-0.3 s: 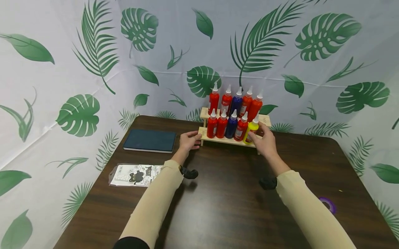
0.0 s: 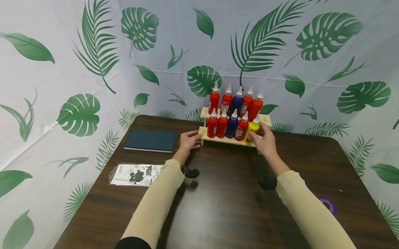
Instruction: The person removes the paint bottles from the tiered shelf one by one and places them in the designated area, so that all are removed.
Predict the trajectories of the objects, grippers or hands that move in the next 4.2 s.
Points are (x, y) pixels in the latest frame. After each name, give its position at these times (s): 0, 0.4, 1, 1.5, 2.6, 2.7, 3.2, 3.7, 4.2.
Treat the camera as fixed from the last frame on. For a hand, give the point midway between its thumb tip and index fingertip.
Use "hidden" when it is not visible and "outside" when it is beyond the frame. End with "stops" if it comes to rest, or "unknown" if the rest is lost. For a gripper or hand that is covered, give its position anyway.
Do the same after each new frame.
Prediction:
yellow paint bottle: (252, 129) (258, 133) (265, 156) (264, 155) stops
red paint bottle: (241, 129) (241, 129) (241, 129) (241, 129) (242, 127) (242, 126) (242, 126) (245, 123) (265, 138)
right hand: (255, 126) (261, 130) (268, 153) (267, 151) (246, 119) (245, 120) (245, 123) (247, 118) (270, 133)

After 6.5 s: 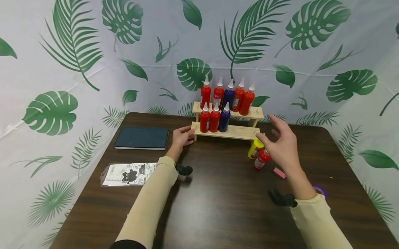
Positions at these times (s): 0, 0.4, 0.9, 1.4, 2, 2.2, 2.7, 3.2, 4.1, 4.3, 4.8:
dark blue paint bottle: (224, 120) (224, 120) (224, 119) (224, 119) (229, 124) (232, 132) (252, 166) (269, 173) (268, 171) stops
right hand: (263, 124) (233, 116) (227, 114) (228, 114) (233, 121) (236, 129) (258, 162) (274, 172) (274, 169) (277, 166) (240, 144)

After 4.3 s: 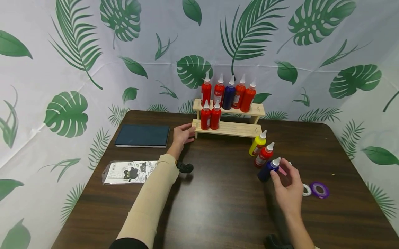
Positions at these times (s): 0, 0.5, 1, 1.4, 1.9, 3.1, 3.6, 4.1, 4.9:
red paint bottle: (215, 117) (215, 117) (215, 117) (216, 116) (218, 119) (271, 186) (275, 186) stops
right hand: (278, 165) (241, 143) (220, 113) (218, 110) (221, 114) (277, 183) (282, 183) (280, 182) (240, 140)

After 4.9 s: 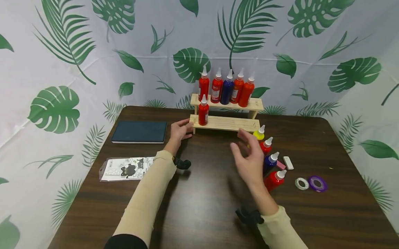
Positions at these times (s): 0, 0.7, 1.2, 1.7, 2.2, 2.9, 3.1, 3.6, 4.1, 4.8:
red paint bottle: (203, 113) (203, 112) (204, 112) (209, 121) (234, 139) (240, 139) stops
right hand: (238, 136) (206, 106) (205, 106) (212, 115) (238, 133) (244, 134) (244, 134) (244, 132) (252, 101) (253, 85)

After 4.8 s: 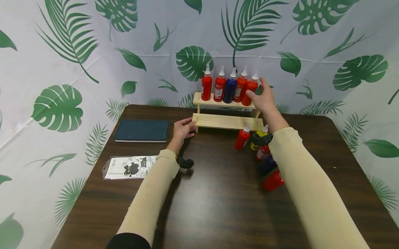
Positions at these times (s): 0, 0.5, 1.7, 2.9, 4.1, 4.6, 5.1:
orange-red paint bottle: (250, 91) (250, 91) (246, 138) (246, 148) stops
right hand: (256, 83) (254, 83) (249, 131) (251, 143) (248, 101) (249, 82) (243, 77)

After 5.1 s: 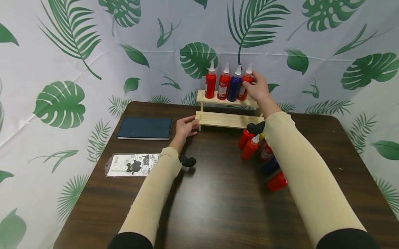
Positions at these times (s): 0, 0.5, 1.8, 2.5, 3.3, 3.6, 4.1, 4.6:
orange-red paint bottle: (245, 86) (247, 85) (252, 157) (255, 159) stops
right hand: (248, 75) (251, 75) (256, 153) (259, 156) (267, 136) (260, 110) (244, 82) (238, 76)

